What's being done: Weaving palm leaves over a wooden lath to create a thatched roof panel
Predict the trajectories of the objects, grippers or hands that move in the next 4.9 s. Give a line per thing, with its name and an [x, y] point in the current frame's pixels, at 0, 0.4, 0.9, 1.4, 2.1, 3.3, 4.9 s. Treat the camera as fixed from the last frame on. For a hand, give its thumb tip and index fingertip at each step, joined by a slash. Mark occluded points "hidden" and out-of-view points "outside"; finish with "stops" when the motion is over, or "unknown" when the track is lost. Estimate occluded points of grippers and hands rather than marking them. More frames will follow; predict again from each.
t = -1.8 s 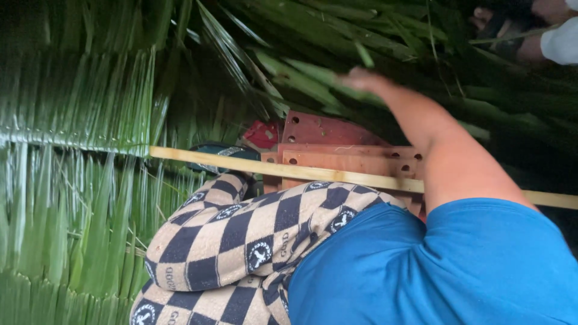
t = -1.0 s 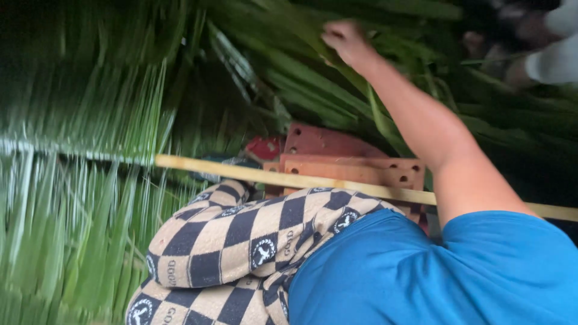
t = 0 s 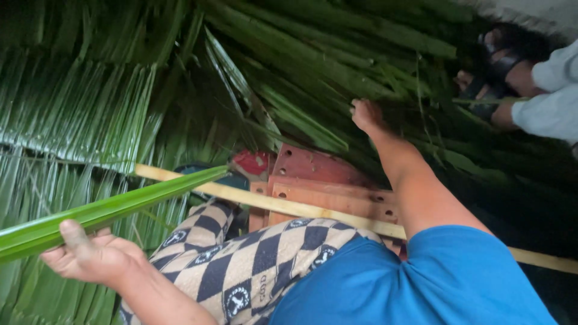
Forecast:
long green palm leaflet: [86, 219] [49, 180] outside outside [115, 184] [156, 166] [150, 151]
long green palm leaflet: [348, 97] [257, 46] outside outside [109, 182] [152, 164] [146, 150]
left hand: [68, 220]/[59, 236] [109, 179]/[100, 218] [45, 255]/[29, 255] outside [106, 205]/[108, 196] [134, 182]/[134, 186] [122, 166]/[120, 165]
right hand: [352, 110]/[353, 103] [288, 67]/[283, 45] [67, 226]/[70, 223] [79, 279]/[80, 255] [100, 181]/[99, 160] [167, 136]/[172, 124] [153, 146]/[160, 134]

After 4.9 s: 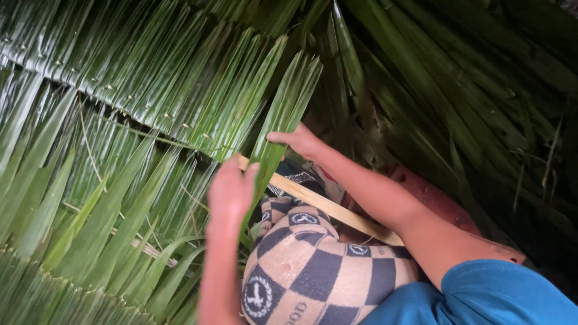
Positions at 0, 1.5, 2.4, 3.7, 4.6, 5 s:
long green palm leaflet: [273, 149] [259, 150] [254, 157] [255, 149] [266, 124] [274, 121]
long green palm leaflet: [269, 146] [255, 147] [250, 155] [251, 146] [262, 122] [269, 119]
left hand: [258, 170]/[245, 164] [239, 177]/[236, 176] [241, 178]/[231, 176] [258, 180]/[234, 180] [247, 166]/[241, 169] [251, 163]/[244, 162]
right hand: [269, 140]/[271, 123] [266, 125]/[266, 112] [248, 160]/[249, 147] [256, 160]/[260, 150] [373, 16]/[362, 19] [255, 154]/[256, 157]

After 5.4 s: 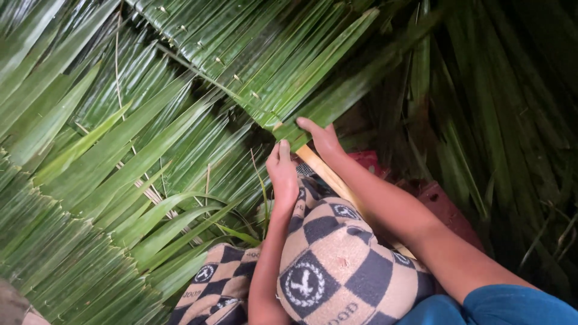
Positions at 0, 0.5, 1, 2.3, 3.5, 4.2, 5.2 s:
long green palm leaflet: [336, 97] [336, 95] [323, 83] [328, 79] [328, 77] [336, 81] [338, 83]
long green palm leaflet: [332, 94] [332, 91] [317, 80] [323, 75] [323, 74] [330, 77] [332, 79]
thin green stitching strip: [208, 79] [208, 79] [208, 79] [208, 79] [208, 79] [239, 60] [260, 52]
left hand: [286, 140]/[295, 139] [277, 133]/[283, 138] [272, 131]/[284, 140] [279, 118]/[273, 115] [279, 109]/[268, 109] [278, 110]/[276, 106] [288, 119]/[279, 122]
right hand: [298, 123]/[311, 111] [295, 120]/[305, 106] [290, 107]/[299, 93] [305, 114]/[307, 125] [284, 103]/[296, 91] [298, 116]/[308, 103] [294, 116]/[305, 105]

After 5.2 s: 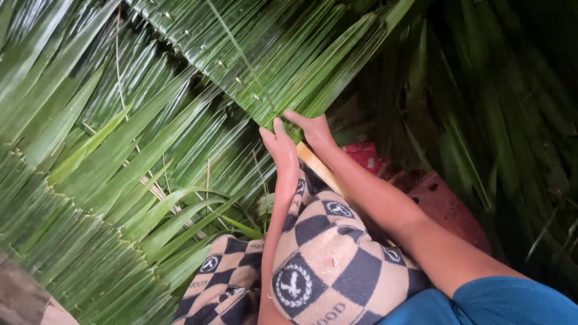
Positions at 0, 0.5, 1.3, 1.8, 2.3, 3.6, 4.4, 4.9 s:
thin green stitching strip: [242, 56] [234, 59] [206, 113] [267, 115] [274, 114] [277, 109] [270, 112] [264, 116]
left hand: [277, 120]/[270, 122] [274, 121]/[267, 125] [128, 108]/[147, 118] [269, 121]/[266, 121] [270, 117]/[270, 119] [274, 126]/[269, 122] [270, 121]/[272, 125] [264, 122]/[265, 128]

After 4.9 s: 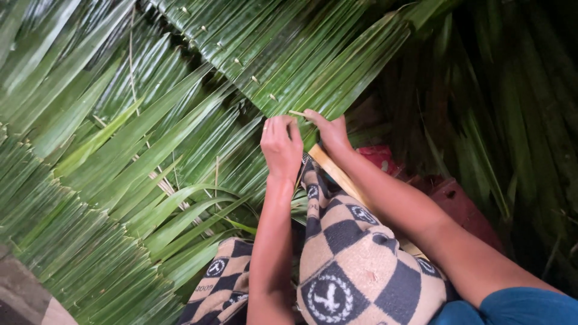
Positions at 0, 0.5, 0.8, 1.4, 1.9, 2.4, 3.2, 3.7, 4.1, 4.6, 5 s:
long green palm leaflet: [346, 86] [346, 84] [347, 84] [346, 83] [347, 83] [344, 86] [345, 86] [345, 83] [347, 81] [348, 71] [335, 60]
long green palm leaflet: [340, 82] [340, 80] [340, 80] [340, 79] [341, 80] [338, 82] [339, 83] [339, 80] [341, 77] [341, 67] [327, 55]
thin green stitching strip: [295, 113] [296, 114] [298, 112] [297, 110] [298, 110] [295, 112] [297, 112] [297, 110] [295, 116] [296, 132] [286, 137]
left hand: [290, 119]/[292, 125] [290, 123]/[292, 125] [291, 118]/[290, 120] [301, 133]/[299, 127] [294, 129]/[300, 121] [298, 117]/[308, 117] [301, 125]/[304, 125] [300, 128]/[302, 127] [297, 145]/[290, 145] [311, 161]/[304, 165] [284, 195]/[268, 164]
right hand: [304, 112]/[320, 102] [306, 113]/[320, 102] [304, 112]/[319, 98] [304, 112]/[320, 102] [305, 111]/[319, 99] [302, 112]/[318, 102] [302, 114]/[318, 101] [303, 114]/[319, 101] [304, 109]/[321, 98] [305, 109]/[319, 98] [291, 94]/[304, 84]

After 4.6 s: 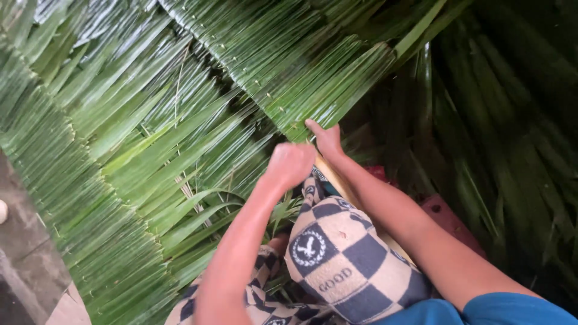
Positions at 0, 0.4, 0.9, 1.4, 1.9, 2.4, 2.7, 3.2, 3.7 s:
long green palm leaflet: [341, 95] [330, 85] [329, 84] [328, 85] [328, 85] [328, 84] [322, 86] stops
long green palm leaflet: [336, 91] [324, 81] [324, 80] [322, 82] [322, 82] [323, 81] [317, 83] stops
thin green stitching strip: [296, 134] [286, 128] [295, 119] [287, 124] [290, 127] [290, 127] [287, 121] stops
left hand: [307, 156]/[302, 160] [282, 170]/[273, 148] [301, 123]/[307, 136] [288, 132]/[299, 140] [290, 136]/[302, 139] [289, 138]/[300, 138] [241, 135]/[239, 125] [249, 119]/[255, 115] [235, 92]/[233, 92]
right hand: [307, 122]/[318, 115] [296, 108]/[307, 102] [297, 104]/[308, 98] [291, 118]/[301, 132] [291, 119]/[303, 130] [294, 119]/[302, 131] [289, 113]/[285, 133] [290, 109]/[294, 121] [290, 107]/[294, 119]

